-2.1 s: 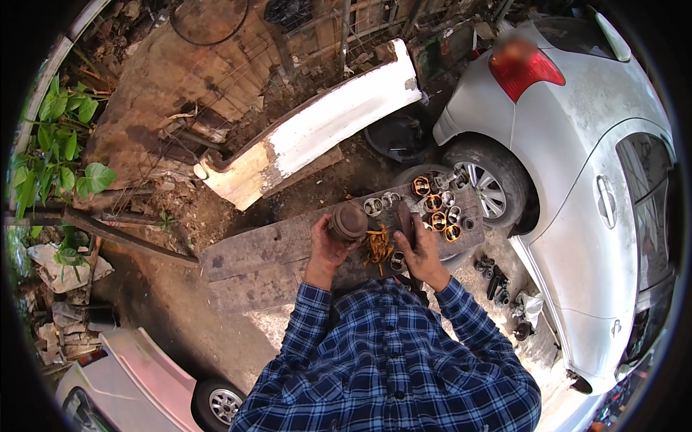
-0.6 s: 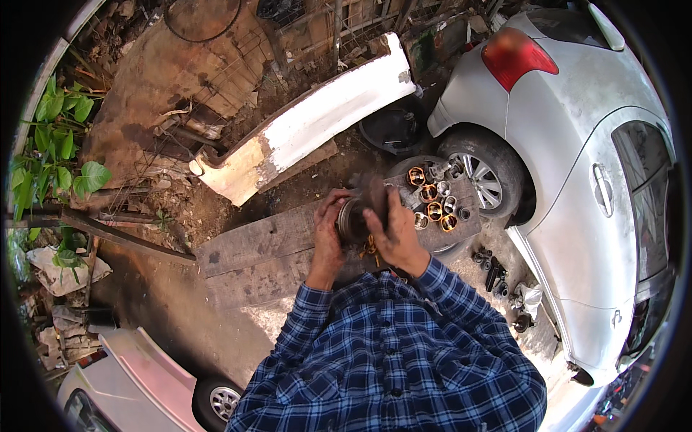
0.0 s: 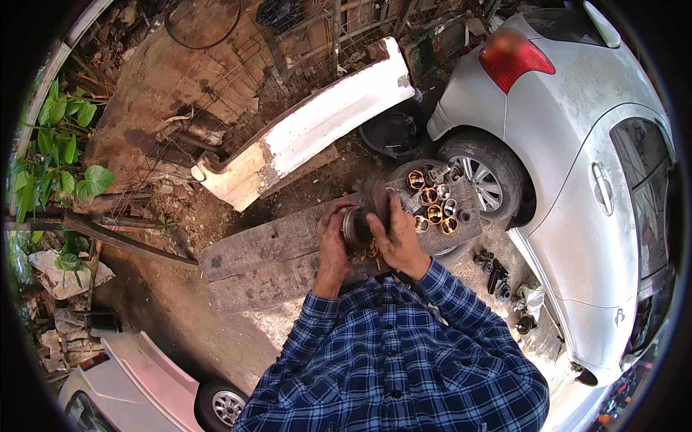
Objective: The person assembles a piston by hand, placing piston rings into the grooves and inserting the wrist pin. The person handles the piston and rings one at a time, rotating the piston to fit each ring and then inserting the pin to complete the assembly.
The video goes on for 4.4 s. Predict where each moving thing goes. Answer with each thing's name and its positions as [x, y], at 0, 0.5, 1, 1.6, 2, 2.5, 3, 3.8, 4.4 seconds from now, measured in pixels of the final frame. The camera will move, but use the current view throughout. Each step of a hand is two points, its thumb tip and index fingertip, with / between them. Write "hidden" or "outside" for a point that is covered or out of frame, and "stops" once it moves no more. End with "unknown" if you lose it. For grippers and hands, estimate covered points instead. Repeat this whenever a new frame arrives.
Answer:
metal piston: [357, 227] [348, 228] [331, 224] [338, 224] [359, 227] [322, 213] [338, 221] [354, 233] [333, 219]
wooden-handled wire brush: [383, 214] [368, 224] [362, 234] [369, 231] [385, 208] [398, 226] [402, 222] [377, 226] [405, 223]
left hand: [334, 207]/[345, 205] [339, 208]/[349, 202] [329, 209]/[340, 203] [326, 207]/[335, 204] [342, 206]/[352, 206] [305, 199]/[312, 193] [317, 215]/[329, 201] [340, 213]/[349, 212] [328, 218]/[316, 201]
right hand: [365, 233]/[388, 197] [361, 236]/[375, 208] [353, 241]/[366, 205] [361, 230]/[375, 200] [368, 227]/[382, 198] [387, 231]/[397, 212] [394, 228]/[403, 202] [365, 237]/[382, 213] [399, 226]/[409, 212]

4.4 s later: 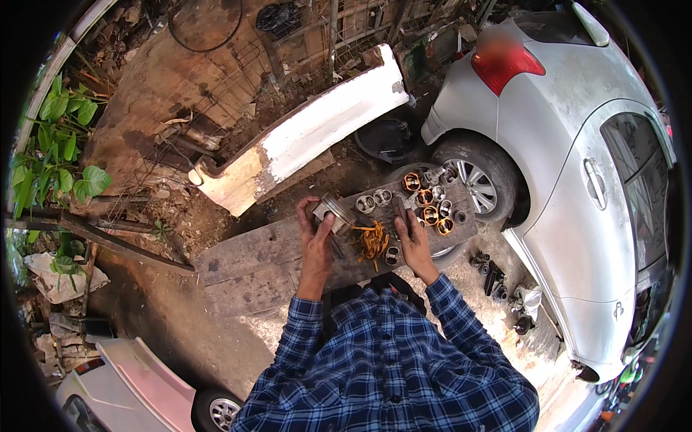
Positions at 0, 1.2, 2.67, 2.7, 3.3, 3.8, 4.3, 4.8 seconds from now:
metal piston: [333, 215] [327, 232] [310, 218] [310, 218] [314, 215] [288, 221] [262, 271] [275, 290]
wooden-handled wire brush: [403, 220] [354, 236] [379, 221] [377, 221] [380, 227] [370, 225] [349, 242] [341, 258]
left hand: [328, 214]/[317, 198] [330, 249]/[316, 218] [320, 235]/[297, 206] [323, 236]/[299, 207] [295, 213]/[307, 200] [266, 221]/[282, 208] [240, 274]/[254, 260] [263, 294]/[258, 278]
right hand: [398, 223]/[407, 210] [346, 246]/[366, 219] [376, 219]/[391, 206] [376, 218]/[389, 205] [378, 217]/[389, 209] [368, 211]/[380, 203] [344, 231]/[355, 218] [335, 255]/[343, 234]

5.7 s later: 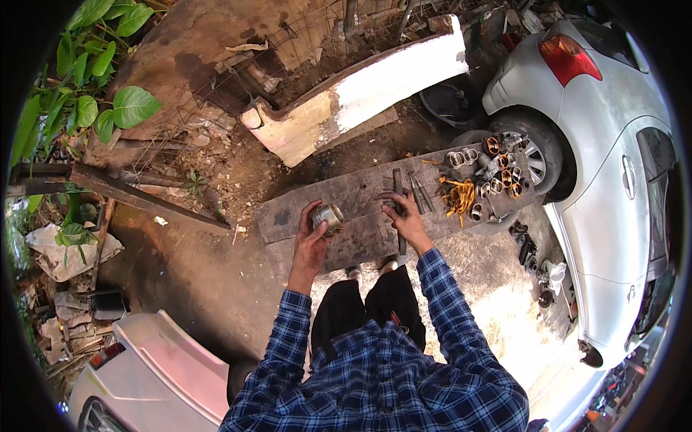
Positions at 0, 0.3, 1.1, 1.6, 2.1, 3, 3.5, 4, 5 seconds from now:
metal piston: [328, 218] [328, 203] [344, 192] [340, 182] [367, 170] [402, 221] [398, 227] [408, 226] [401, 224]
wooden-handled wire brush: [400, 208] [388, 194] [391, 185] [391, 185] [391, 185] [391, 185] [391, 185] hidden hidden
steel wrist pin: hidden hidden [367, 194] [378, 181] [414, 183] [434, 239] [431, 248] [442, 246] [442, 253]
left hand: [326, 222]/[321, 202] [329, 205]/[323, 192] [340, 192]/[340, 181] [327, 178]/[335, 172] [335, 167]/[360, 159] [392, 223]/[373, 204] [385, 235]/[363, 209] [404, 246]/[367, 208] [377, 256]/[386, 209]
right hand: [381, 209]/[380, 200] [378, 192]/[379, 173] [367, 199]/[369, 189] [384, 182]/[384, 179] [431, 195]/[426, 175] [437, 255]/[448, 238] [433, 268]/[442, 251] [442, 269]/[455, 249] [450, 268]/[466, 255]

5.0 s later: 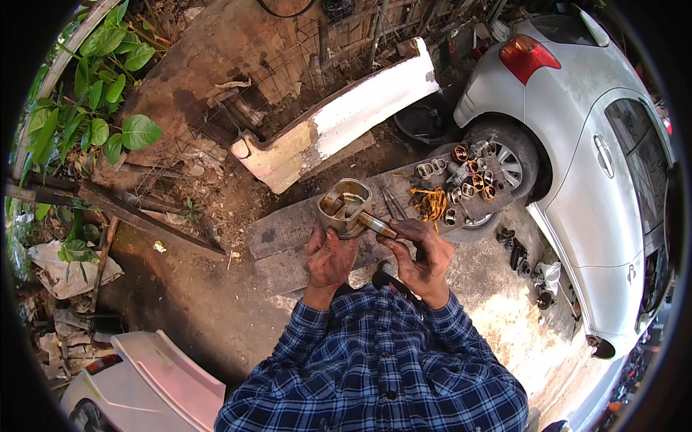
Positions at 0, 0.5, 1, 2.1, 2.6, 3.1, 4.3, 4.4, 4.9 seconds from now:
metal piston: [345, 208] [349, 207] [345, 204] [353, 223] [349, 221] [350, 213] [330, 205] [330, 205] [312, 194]
steel wrist pin: [377, 225] [386, 223] [385, 219] [357, 258] [355, 257] [378, 240] [363, 223] [364, 218] [370, 219]
left hand: [324, 232]/[334, 200] [338, 231]/[336, 192] [339, 231]/[327, 188] [312, 216]/[343, 204] [307, 218]/[343, 206] [313, 221]/[329, 194] [309, 214]/[316, 196] [310, 214]/[313, 195] [290, 201]/[298, 184]
right hand: [389, 239]/[397, 223] [396, 236]/[405, 224] [395, 232]/[401, 220] [351, 289]/[386, 193] [351, 285]/[387, 193] [434, 242]/[433, 201] [367, 236]/[381, 229] [369, 233]/[384, 229] [373, 232]/[387, 224]

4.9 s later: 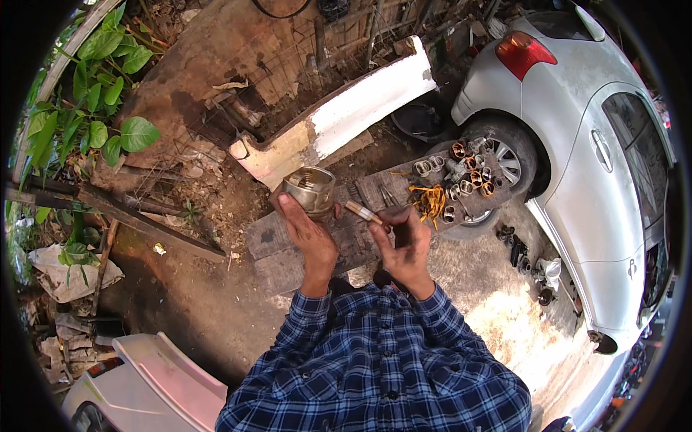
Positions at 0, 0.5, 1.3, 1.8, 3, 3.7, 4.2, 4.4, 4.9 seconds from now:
metal piston: [309, 191] [330, 201] [356, 225] [355, 223] [340, 214] [336, 223] [341, 224] [348, 227] [366, 250]
steel wrist pin: [367, 215] [368, 223] [376, 229] [375, 227] [377, 230] [374, 241] [374, 245] [375, 257] [370, 288]
left hand: [287, 198]/[295, 182] [326, 212]/[318, 191] [335, 212]/[362, 215] [331, 209]/[359, 213] [334, 227]/[322, 200] [313, 242]/[311, 206] [314, 238]/[321, 206] [321, 238]/[331, 205] [315, 243]/[356, 225]
right hand: [370, 228]/[384, 219] [371, 235]/[389, 228] [376, 238]/[378, 222] [377, 238]/[378, 225] [380, 243]/[392, 236] [377, 251]/[392, 241] [378, 261]/[388, 250] [380, 277]/[385, 243] [359, 311]/[369, 218]

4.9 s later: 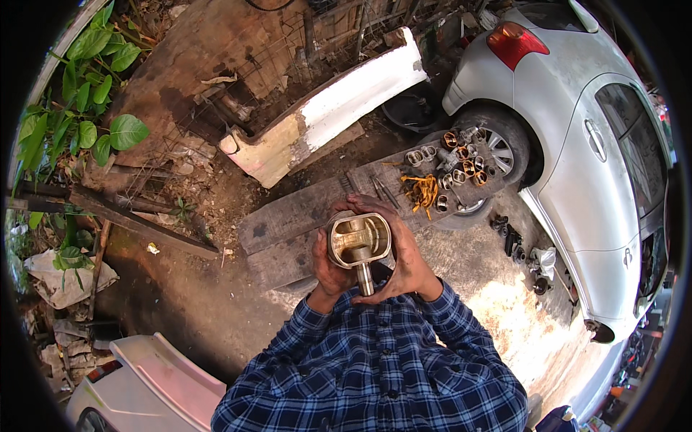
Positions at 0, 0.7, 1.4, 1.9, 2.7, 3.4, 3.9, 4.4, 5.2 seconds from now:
metal piston: [359, 239] [365, 246] [355, 241] [363, 246] [373, 252] [374, 265] [364, 255] [348, 228] [355, 227]
steel wrist pin: [364, 278] [362, 248] [352, 240] [361, 245] [369, 235] [371, 246] [359, 235] [348, 214] [353, 224]
left hand: [307, 233]/[348, 214] [343, 260]/[351, 226] [365, 265]/[324, 218] [338, 250]/[354, 221] [329, 244]/[366, 225] [336, 261]/[362, 221] [323, 248]/[355, 221] [316, 210]/[346, 192] [322, 211]/[353, 200]
right hand: [354, 302]/[361, 206] [350, 279]/[362, 214] [350, 266]/[366, 212] [355, 264]/[375, 219] [356, 277]/[384, 223] [360, 285]/[387, 233] [368, 280]/[388, 225] [371, 262]/[387, 199] [357, 255]/[367, 207]

